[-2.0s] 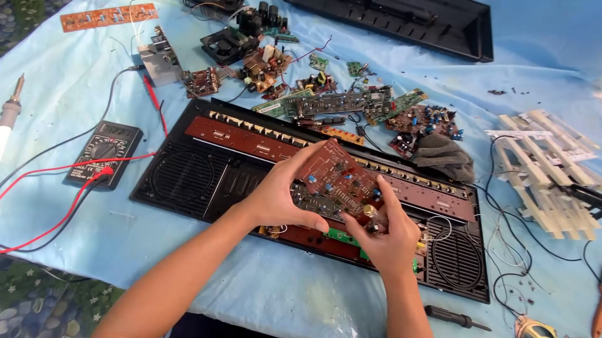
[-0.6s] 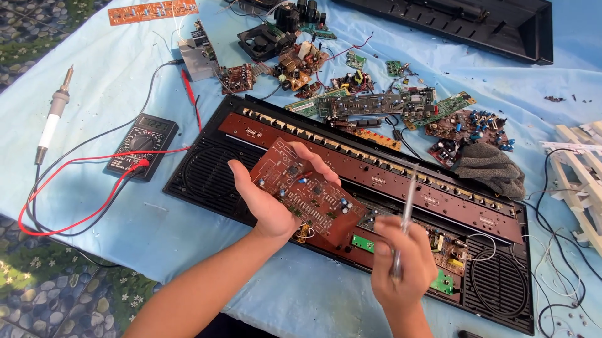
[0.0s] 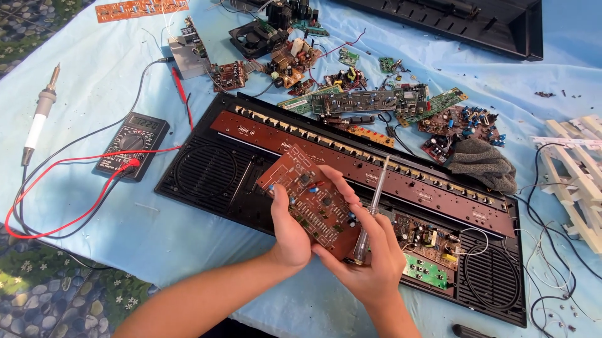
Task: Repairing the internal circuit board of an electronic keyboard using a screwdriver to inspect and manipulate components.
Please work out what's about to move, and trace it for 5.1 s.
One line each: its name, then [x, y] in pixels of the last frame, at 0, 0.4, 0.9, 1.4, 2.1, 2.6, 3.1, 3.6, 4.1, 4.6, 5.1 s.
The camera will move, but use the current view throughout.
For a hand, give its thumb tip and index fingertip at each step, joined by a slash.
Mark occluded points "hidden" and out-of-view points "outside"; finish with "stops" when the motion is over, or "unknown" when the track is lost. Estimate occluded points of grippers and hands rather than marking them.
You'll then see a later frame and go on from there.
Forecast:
brown circuit board with blue capacitors: [315, 202] [317, 200] [359, 235] [366, 227] [361, 232] [334, 203] [280, 178] stops
slim clear-handled screwdriver: [372, 211] [417, 218] [407, 240] [396, 243] [479, 230] [412, 229] [349, 227] [339, 235] [336, 235] [333, 236] [331, 237]
left hand: [277, 185]/[334, 176] [265, 172]/[348, 186] [359, 205]/[379, 243] [363, 208]/[361, 257] [360, 196]/[373, 254] [280, 168]/[363, 189] [204, 182]/[292, 150] [210, 194]/[299, 160] [216, 177]/[297, 155] stops
right hand: [316, 244]/[357, 205] [399, 231]/[428, 203] [389, 221]/[397, 210] [387, 215]/[387, 214] [472, 202]/[470, 208] [430, 210]/[428, 191] [353, 239]/[349, 220] [349, 241]/[335, 226] [339, 244]/[332, 225] [335, 245]/[329, 226] [338, 241]/[327, 227]

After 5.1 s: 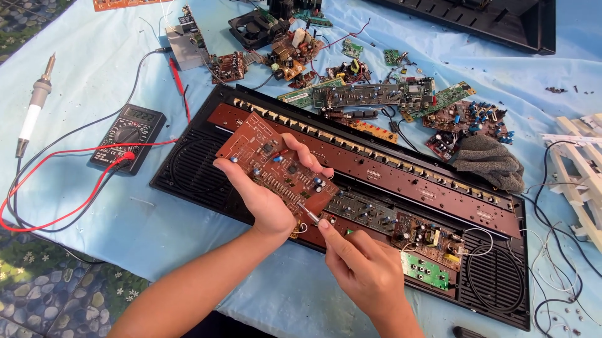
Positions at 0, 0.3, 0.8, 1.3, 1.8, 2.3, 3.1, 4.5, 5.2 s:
brown circuit board with blue capacitors: [277, 169] [278, 169] [286, 177] [292, 179] [276, 172] [273, 174] [269, 173] [267, 174] [264, 176]
left hand: [208, 167]/[289, 147] [209, 165]/[292, 149] [228, 182]/[311, 160] [240, 190]/[315, 162] [210, 175]/[292, 149] [203, 174]/[289, 152] [199, 178]/[287, 152] [199, 179]/[278, 154] [195, 189]/[280, 157]
right hand: [336, 237]/[324, 223] [332, 244]/[325, 222] [341, 239]/[330, 220] [346, 243]/[331, 224] [342, 238]/[328, 220] [332, 245]/[326, 225] [338, 241]/[323, 228] [324, 248]/[319, 229] [326, 249]/[321, 230]

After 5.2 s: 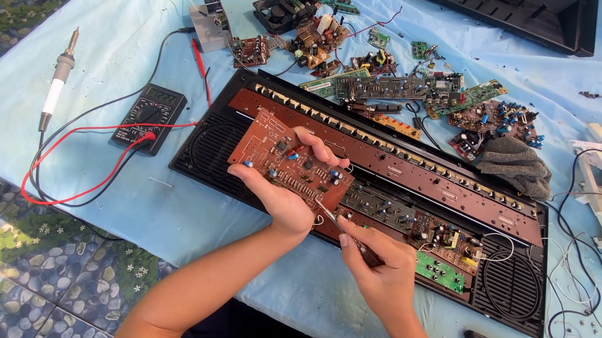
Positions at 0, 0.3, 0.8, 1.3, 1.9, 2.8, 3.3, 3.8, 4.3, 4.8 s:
brown circuit board with blue capacitors: [290, 163] [296, 164] [300, 165] [311, 173] [310, 172] [306, 170] stops
slim clear-handled screwdriver: [346, 233] [349, 235] [357, 232] [359, 236] [358, 237] [354, 237] [349, 235] [349, 236] [346, 237] [353, 233]
left hand: [221, 172]/[307, 145] [223, 164]/[310, 144] [228, 165]/[317, 145] [248, 169]/[337, 160] [248, 161]/[334, 156] [241, 161]/[324, 149] [230, 174]/[324, 156] [232, 164]/[319, 150] [233, 167]/[322, 153] [231, 164]/[319, 148]
right hand: [345, 242]/[341, 223] [350, 241]/[347, 223] [359, 237]/[354, 221] [360, 244]/[350, 224] [356, 244]/[348, 220] [351, 245]/[344, 219] [357, 235]/[347, 217] [351, 240]/[343, 218] [354, 239]/[345, 219] [358, 233]/[349, 215]

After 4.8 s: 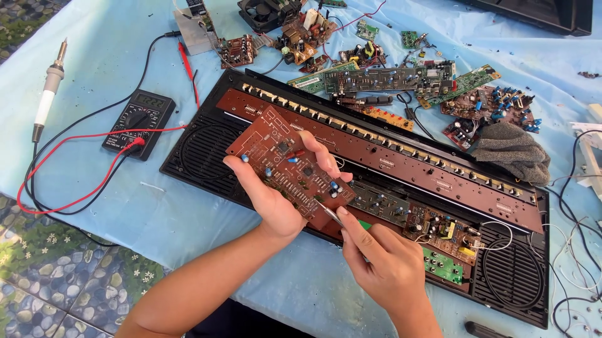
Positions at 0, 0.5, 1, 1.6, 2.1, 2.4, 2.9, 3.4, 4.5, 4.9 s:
brown circuit board with blue capacitors: [291, 166] [289, 167] [283, 164] [293, 170] [293, 168] [292, 167] [287, 171] [292, 177] [308, 170] [291, 160]
left hand: [218, 165]/[307, 144] [218, 163]/[306, 142] [205, 169]/[301, 144] [222, 168]/[313, 148] [223, 165]/[311, 146] [218, 170]/[309, 147] [215, 182]/[305, 153] [223, 184]/[314, 155] [267, 187]/[333, 152] [227, 157]/[308, 141]
right hand: [353, 228]/[342, 210] [352, 228]/[343, 209] [357, 230]/[357, 208] [348, 235]/[348, 222] [350, 236]/[348, 226] [349, 237]/[347, 223] [340, 236]/[340, 225] [348, 236]/[348, 223] [349, 225]/[349, 219] [351, 228]/[351, 217]

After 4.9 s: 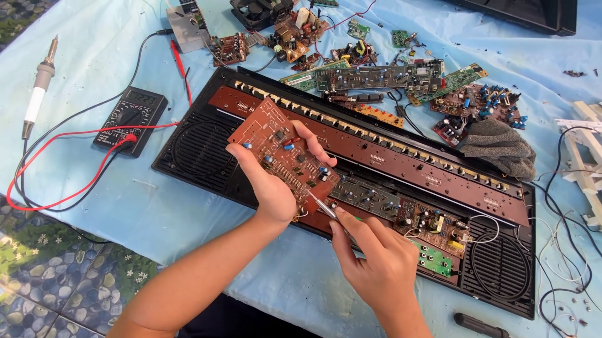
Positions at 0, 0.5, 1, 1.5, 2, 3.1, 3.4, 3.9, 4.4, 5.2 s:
brown circuit board with blue capacitors: [283, 155] [282, 159] [282, 159] [276, 164] [276, 164] [276, 165] [278, 165] [279, 166] [283, 165] [286, 165]
left hand: [220, 152]/[300, 136] [216, 163]/[298, 138] [216, 162]/[298, 139] [210, 176]/[293, 144] [206, 178]/[290, 142] [203, 171]/[293, 143] [206, 176]/[296, 146] [206, 173]/[297, 151] [217, 160]/[301, 143] [219, 157]/[301, 144]
right hand: [342, 221]/[342, 211] [334, 221]/[335, 211] [332, 226]/[332, 215] [326, 230]/[327, 223] [331, 225]/[332, 213] [330, 228]/[330, 217] [329, 234]/[328, 228] [330, 235]/[328, 230] [332, 234]/[331, 226] [334, 233]/[333, 226]

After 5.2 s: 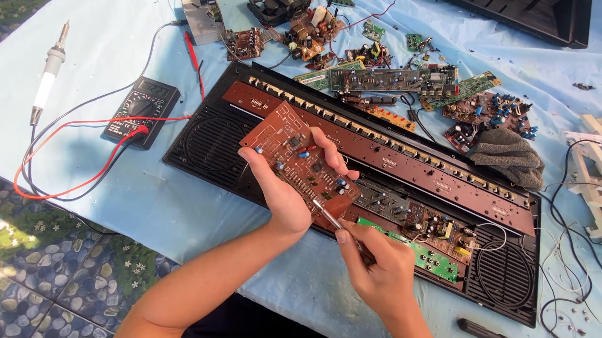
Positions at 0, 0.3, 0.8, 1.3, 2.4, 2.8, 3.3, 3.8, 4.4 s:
slim clear-handled screwdriver: [343, 232] [345, 233] [347, 229] [347, 232] [347, 232] [348, 232] [350, 232] [356, 227] [346, 232]
right hand: [343, 235]/[342, 227] [344, 235]/[342, 232] [350, 228]/[352, 223] [346, 235]/[346, 235] [346, 234]/[346, 241] [347, 233]/[347, 240] [350, 232]/[349, 241] [357, 230]/[354, 237] [346, 235]/[347, 227]

